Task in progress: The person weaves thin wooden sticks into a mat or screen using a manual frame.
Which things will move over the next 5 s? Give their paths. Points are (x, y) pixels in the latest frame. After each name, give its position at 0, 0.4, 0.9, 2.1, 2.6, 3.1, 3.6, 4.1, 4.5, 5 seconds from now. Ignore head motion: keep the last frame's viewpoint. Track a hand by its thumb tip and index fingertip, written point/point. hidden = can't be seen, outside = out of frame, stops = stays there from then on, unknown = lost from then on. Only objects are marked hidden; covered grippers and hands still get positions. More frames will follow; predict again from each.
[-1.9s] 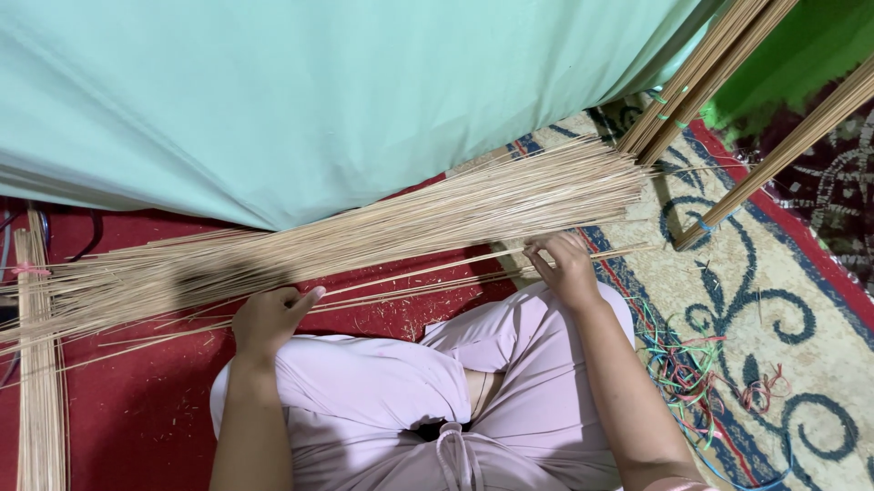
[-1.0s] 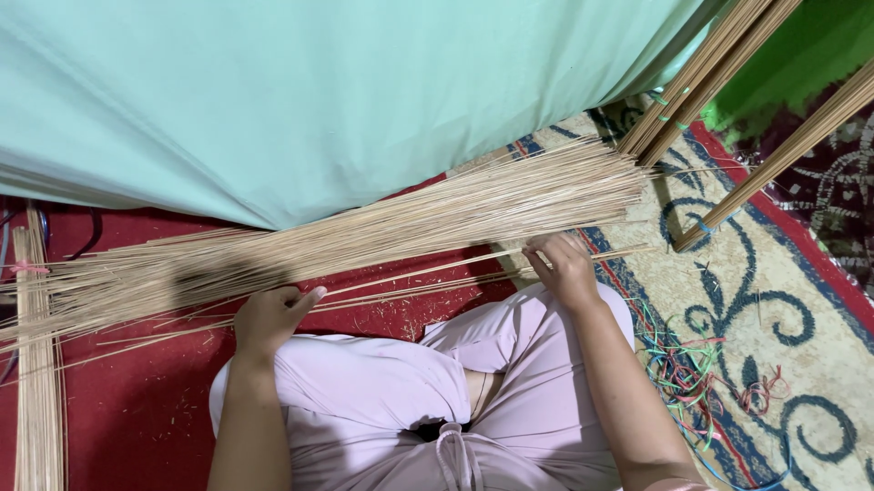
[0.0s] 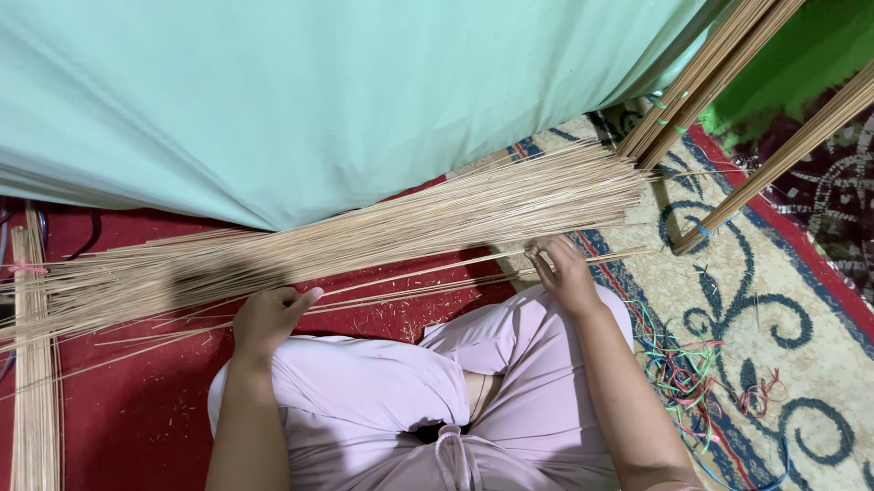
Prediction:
left hand: (319, 293)/(300, 318) (316, 295)/(302, 314) (357, 288)/(352, 286) (348, 292)/(341, 287) (343, 292)/(339, 289) (337, 292)/(339, 289) (338, 294)/(339, 292) (338, 292)/(340, 286) (353, 286)/(351, 283) (347, 284)/(345, 284)
right hand: (532, 253)/(534, 255) (521, 256)/(521, 256) (502, 263)/(501, 264) (510, 265)/(509, 261) (510, 263)/(510, 262) (513, 263)/(510, 262) (511, 266)/(509, 264) (513, 264)/(511, 263) (509, 265)/(507, 261) (520, 259)/(518, 252)

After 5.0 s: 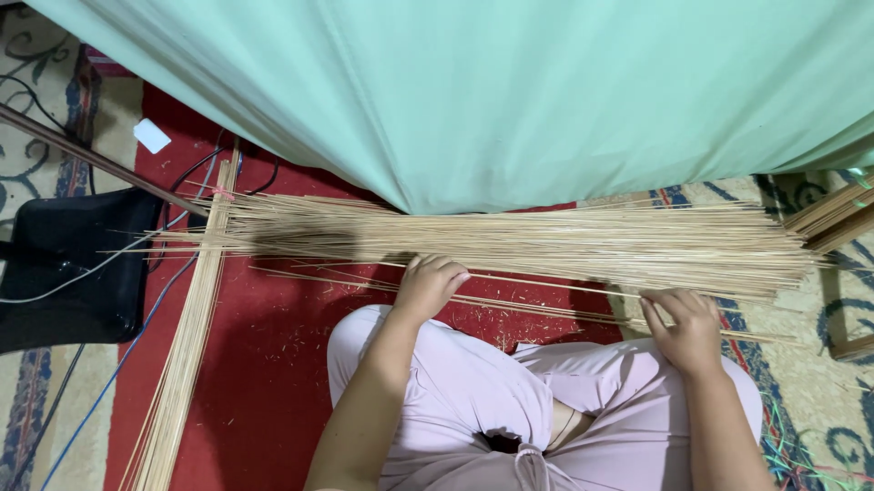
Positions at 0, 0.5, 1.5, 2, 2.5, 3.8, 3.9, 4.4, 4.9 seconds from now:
thin wooden stick: (489, 277) (499, 275) (528, 279) (529, 277) (537, 287) (511, 285) (506, 285) (512, 295) (497, 299)
left hand: (466, 276)/(463, 276) (457, 273)/(454, 273) (420, 264)/(420, 265) (412, 255)/(412, 255) (454, 273)/(443, 276) (446, 280)/(448, 282) (428, 279)/(430, 281) (442, 288)/(439, 292) (460, 273)/(458, 272)
right hand: (644, 303)/(643, 295) (642, 303)/(641, 296) (707, 305)/(702, 298) (708, 304)/(699, 294) (658, 301)/(649, 296) (628, 311)/(619, 304) (630, 310)/(627, 306) (632, 314)/(629, 310) (630, 295)/(629, 295)

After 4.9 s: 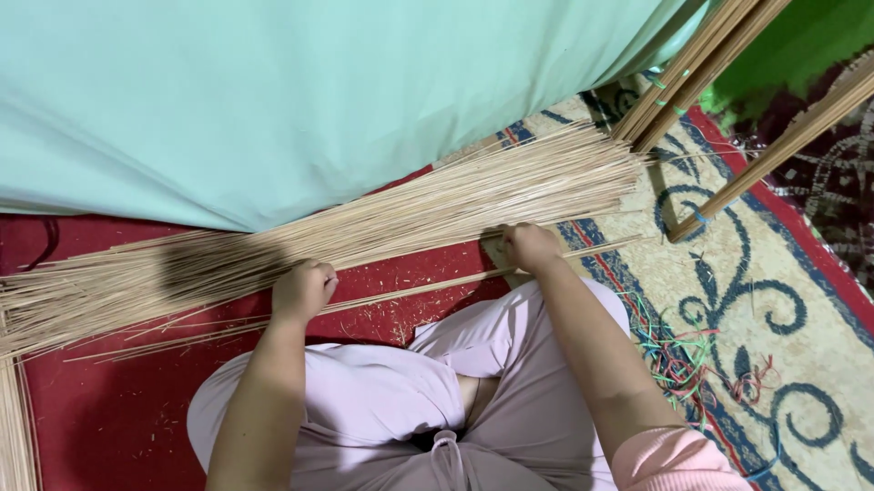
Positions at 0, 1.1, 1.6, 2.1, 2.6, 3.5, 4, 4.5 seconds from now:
thin wooden stick: hidden (353, 252) (331, 256) (345, 288) (337, 285) (327, 273) (330, 275) (356, 271)
left hand: (333, 283)/(332, 282) (341, 262)/(334, 259) (312, 265)/(312, 258) (355, 291)/(349, 288) (323, 285)/(317, 284) (301, 281)/(292, 280) (312, 281)/(303, 278) (330, 282)/(329, 277)
right hand: (507, 247)/(508, 246) (485, 227)/(487, 221) (504, 230)/(504, 225) (488, 261)/(486, 259) (506, 251)/(509, 249) (521, 242)/(521, 237) (519, 242)/(518, 238) (512, 246)/(509, 246)

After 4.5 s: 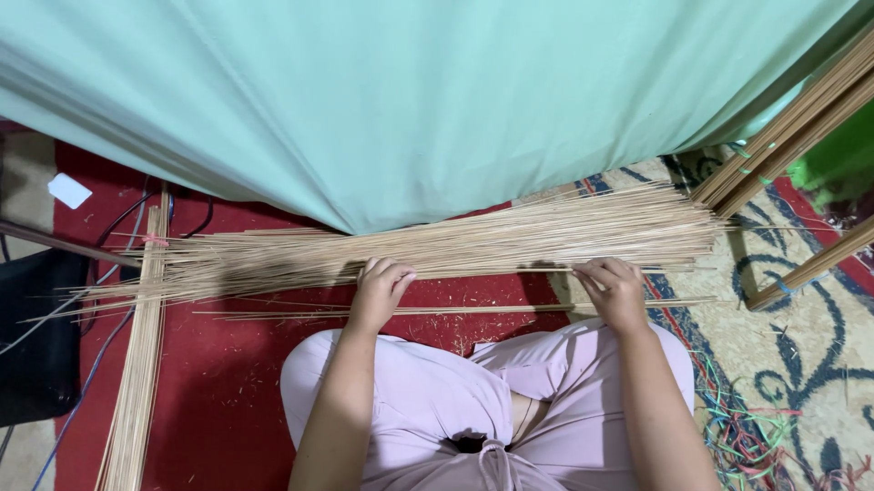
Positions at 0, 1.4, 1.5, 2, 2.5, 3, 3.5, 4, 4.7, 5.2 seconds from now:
thin wooden stick: (437, 271) (490, 271) (490, 276) (486, 273) (498, 268) (501, 270) (501, 269) (501, 274) (499, 262) (501, 263)
left hand: (414, 277)/(414, 273) (418, 271)/(417, 269) (434, 279)/(432, 277) (418, 273)/(417, 269) (419, 273)/(419, 269) (421, 274)/(420, 271) (423, 276)/(422, 273) (426, 276)/(423, 274) (396, 269)/(392, 261) (398, 271)/(393, 265)
right hand: (579, 272)/(576, 271) (589, 272)/(583, 268) (564, 283)/(559, 279) (579, 274)/(576, 270) (597, 273)/(598, 272) (580, 272)/(578, 272) (572, 273)/(566, 273) (561, 280)/(555, 278) (590, 269)/(586, 264) (588, 269)/(587, 265)

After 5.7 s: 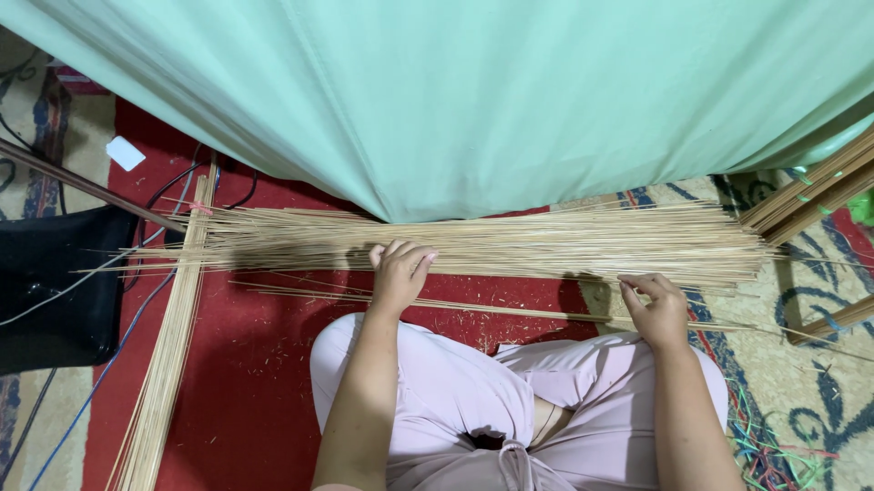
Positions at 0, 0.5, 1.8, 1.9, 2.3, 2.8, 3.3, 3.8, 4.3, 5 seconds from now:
thin wooden stick: (535, 265) (534, 265) (533, 264) (531, 263) (537, 283) (537, 289) (523, 288) (502, 268) (487, 266) (477, 263)
left hand: (434, 258)/(436, 256) (430, 255)/(430, 259) (432, 256)/(427, 256) (429, 253)/(425, 256) (459, 274)/(451, 275) (466, 277)/(459, 278) (468, 282)/(463, 280) (420, 250)/(419, 261) (429, 260)/(426, 262) (425, 259)/(424, 258)
right hand: (620, 282)/(619, 278) (618, 284)/(616, 280) (617, 285)/(615, 279) (616, 285)/(614, 280) (581, 294)/(576, 289) (565, 297)/(560, 293) (569, 299)/(564, 293) (598, 289)/(598, 287) (595, 288)/(594, 283) (586, 289)/(586, 285)

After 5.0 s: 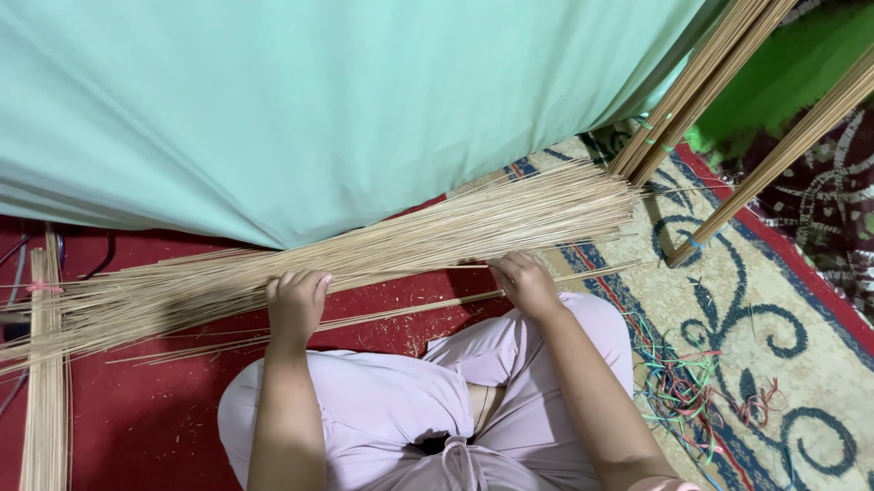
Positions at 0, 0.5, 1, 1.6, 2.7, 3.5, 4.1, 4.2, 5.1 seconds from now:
thin wooden stick: (382, 271) (365, 283) (364, 288) (371, 283) (410, 278) (423, 270) (433, 280) stops
left hand: (329, 281)/(328, 280) (342, 290)/(342, 283) (370, 291)/(368, 288) (365, 287)/(364, 284) (370, 289)/(370, 285) (353, 285)/(351, 285) (372, 291)/(370, 290) stops
right hand: (492, 270)/(491, 266) (504, 269)/(500, 264) (495, 274)/(487, 269) (505, 265)/(499, 265) (496, 268)/(490, 267) (509, 260)/(508, 256) (491, 277)/(489, 272) stops

